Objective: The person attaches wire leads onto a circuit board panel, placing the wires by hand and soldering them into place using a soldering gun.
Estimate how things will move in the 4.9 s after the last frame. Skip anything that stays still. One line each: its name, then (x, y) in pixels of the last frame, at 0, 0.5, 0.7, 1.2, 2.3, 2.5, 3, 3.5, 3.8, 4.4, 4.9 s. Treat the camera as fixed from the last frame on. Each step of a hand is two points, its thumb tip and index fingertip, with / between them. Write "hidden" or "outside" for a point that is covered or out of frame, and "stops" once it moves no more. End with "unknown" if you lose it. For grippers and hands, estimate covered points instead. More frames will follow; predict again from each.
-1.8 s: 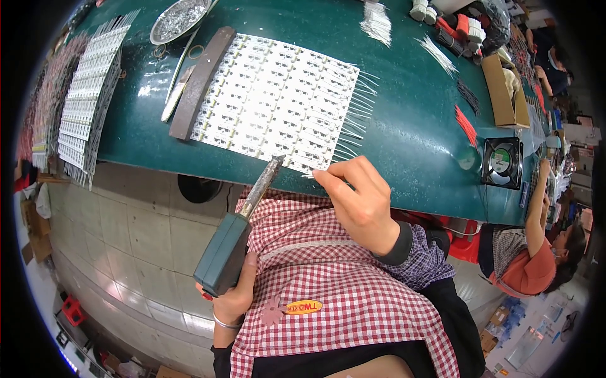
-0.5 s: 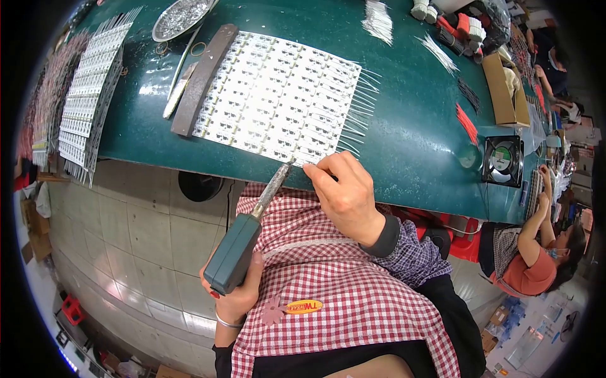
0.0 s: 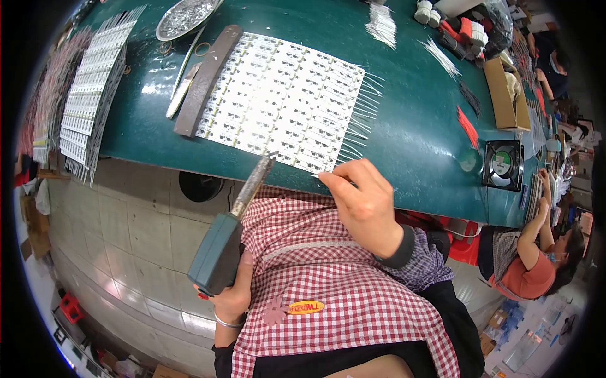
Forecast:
dark green soldering gun: (223, 237) (218, 238) (225, 237) (227, 238) (224, 234) (228, 231) (218, 236) (228, 230) (198, 236) (206, 228) (224, 227)
small bunch of white wire leads: (315, 175) (276, 161) (276, 159) (276, 159) (278, 155) (278, 155) (278, 154) (278, 154) (278, 155) (282, 150) (277, 148)
left hand: (244, 257)/(230, 241) (236, 257)/(220, 242) (241, 257)/(229, 244) (246, 254)/(234, 248) (242, 256)/(227, 239) (244, 249)/(234, 241) (239, 254)/(226, 240) (245, 250)/(235, 240) (228, 255)/(204, 233) (229, 255)/(210, 229) (239, 249)/(227, 234)
right hand: (336, 188)/(326, 175) (298, 170)/(285, 160) (299, 171)/(286, 160) (298, 174)/(286, 160) (297, 164)/(287, 155) (299, 167)/(288, 155) (300, 168)/(289, 156) (299, 169)/(288, 155) (300, 169)/(288, 155) (302, 159)/(294, 150) (300, 159)/(288, 148)

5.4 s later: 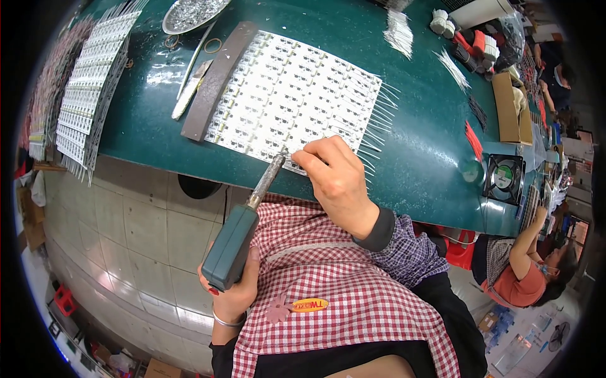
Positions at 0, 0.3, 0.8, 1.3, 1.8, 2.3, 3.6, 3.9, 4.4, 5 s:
dark green soldering gun: (237, 230) (227, 234) (233, 230) (229, 234) (224, 232) (228, 230) (229, 231) (225, 232) (229, 230) hidden
left hand: (253, 251)/(242, 242) (247, 256)/(235, 243) (246, 254)/(236, 240) (246, 254)/(236, 244) (241, 254)/(229, 237) (244, 253)/(231, 236) (251, 252)/(242, 245) (244, 254)/(233, 237) (247, 250)/(239, 245) unknown

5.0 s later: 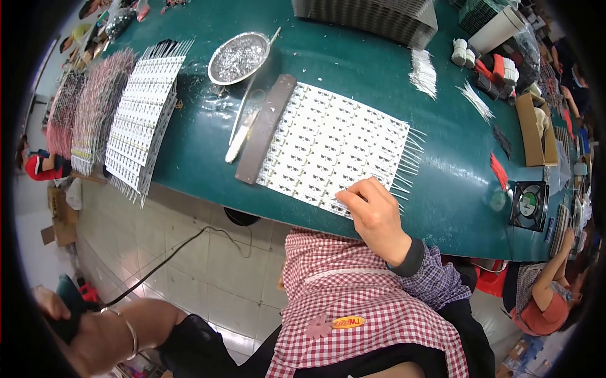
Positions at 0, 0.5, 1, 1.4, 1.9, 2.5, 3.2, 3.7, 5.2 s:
dark green soldering gun: (68, 304) (162, 158) (238, 242) (269, 258) (275, 254) (265, 254) (274, 250) (268, 252) (268, 249)
small bunch of white wire leads: (334, 196) (332, 196) (336, 190) (333, 191) (334, 190) (343, 196) (336, 184) (335, 184) (337, 179)
left hand: (49, 271)/(40, 260) (200, 176)/(173, 154) (262, 263)/(246, 240) (283, 275)/(274, 264) (284, 274)/(278, 266) (284, 270)/(275, 262) (288, 269)/(277, 254) (285, 271)/(275, 259) (286, 270)/(273, 251)
right hand: (354, 202)/(342, 196) (355, 205)/(343, 197) (353, 200)/(346, 192) (353, 201)/(344, 193) (353, 201)/(344, 192) (361, 206)/(353, 197) (350, 195)/(346, 186) (350, 197)/(346, 187) (352, 188)/(348, 182)

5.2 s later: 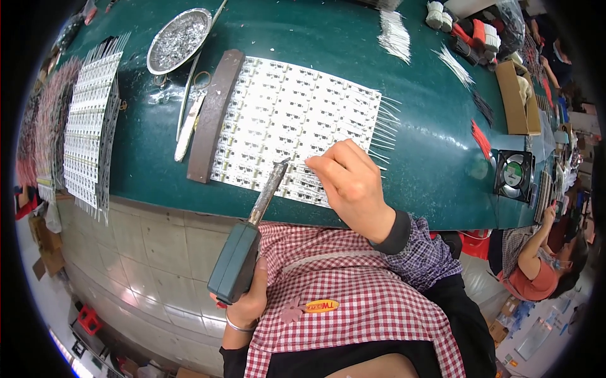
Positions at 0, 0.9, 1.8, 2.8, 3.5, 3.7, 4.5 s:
dark green soldering gun: (240, 246) (241, 246) (242, 239) (243, 237) (220, 234) (206, 225) (215, 210)
left hand: (262, 265)/(245, 248) (264, 261)/(250, 249) (264, 258)/(247, 241) (264, 257)/(247, 240) (255, 247)/(231, 230) (241, 241)/(207, 220) (244, 224)/(215, 206)
right hand: (321, 170)/(316, 164) (323, 168)/(311, 161) (323, 168)/(317, 160) (320, 167)/(315, 159) (325, 168)/(321, 160) (344, 151)/(343, 146) (396, 60)/(400, 58)

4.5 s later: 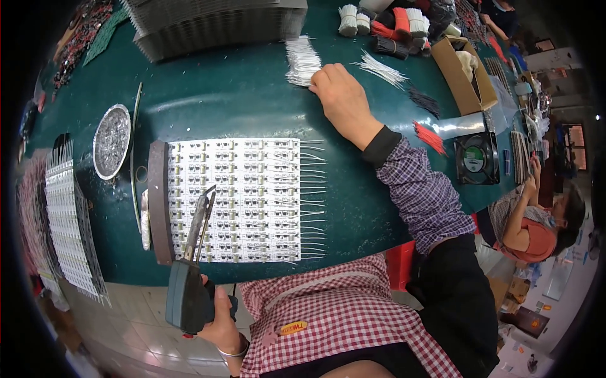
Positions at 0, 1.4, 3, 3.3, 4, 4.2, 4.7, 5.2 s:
dark green soldering gun: (189, 282) (191, 287) (221, 292) (224, 288) (215, 293) (216, 291) (221, 287) (221, 290)
small bunch of white wire leads: (311, 83) (261, 188) (254, 215) (257, 214) (261, 212) (249, 211) stops
left hand: (216, 288)/(189, 277) (224, 297)/(197, 280) (243, 305)/(231, 301) (244, 303)/(232, 299) (238, 303)/(225, 297) (239, 300)/(226, 296) (242, 299)/(227, 292) (243, 301)/(232, 297)
right hand: (316, 88)/(319, 85) (282, 191)/(273, 188) (281, 225)/(264, 212) unknown

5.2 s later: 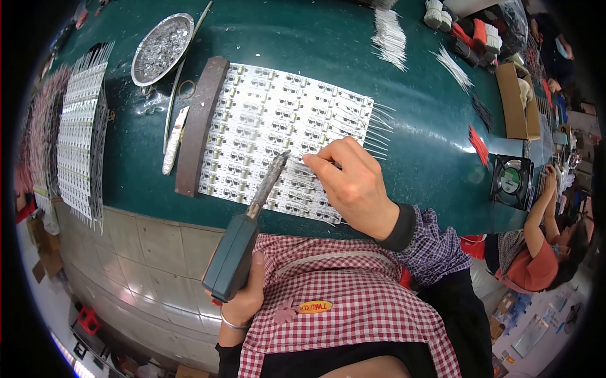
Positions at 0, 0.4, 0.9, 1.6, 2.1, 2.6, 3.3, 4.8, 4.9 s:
dark green soldering gun: (238, 239) (231, 240) (237, 232) (232, 239) (233, 230) (241, 226) (228, 230) stops
small bunch of white wire leads: (299, 157) (309, 159) (302, 150) (302, 150) (299, 147) (299, 146) (304, 144) (302, 136) (302, 137)
left hand: (259, 257)/(248, 249) (255, 258)/(239, 240) (258, 249)/(245, 243) (257, 254)/(246, 239) (255, 252)/(235, 231) (257, 244)/(243, 237) (255, 252)/(237, 230) (259, 248)/(239, 230) (256, 248)/(235, 227)
right hand: (324, 174)/(313, 159) (335, 177)/(322, 160) (328, 168)/(317, 151) (326, 170)/(316, 151) (327, 162)/(314, 147) (325, 161)/(314, 146) (330, 161)/(319, 147) (323, 157)/(315, 138) (323, 157)/(315, 138)

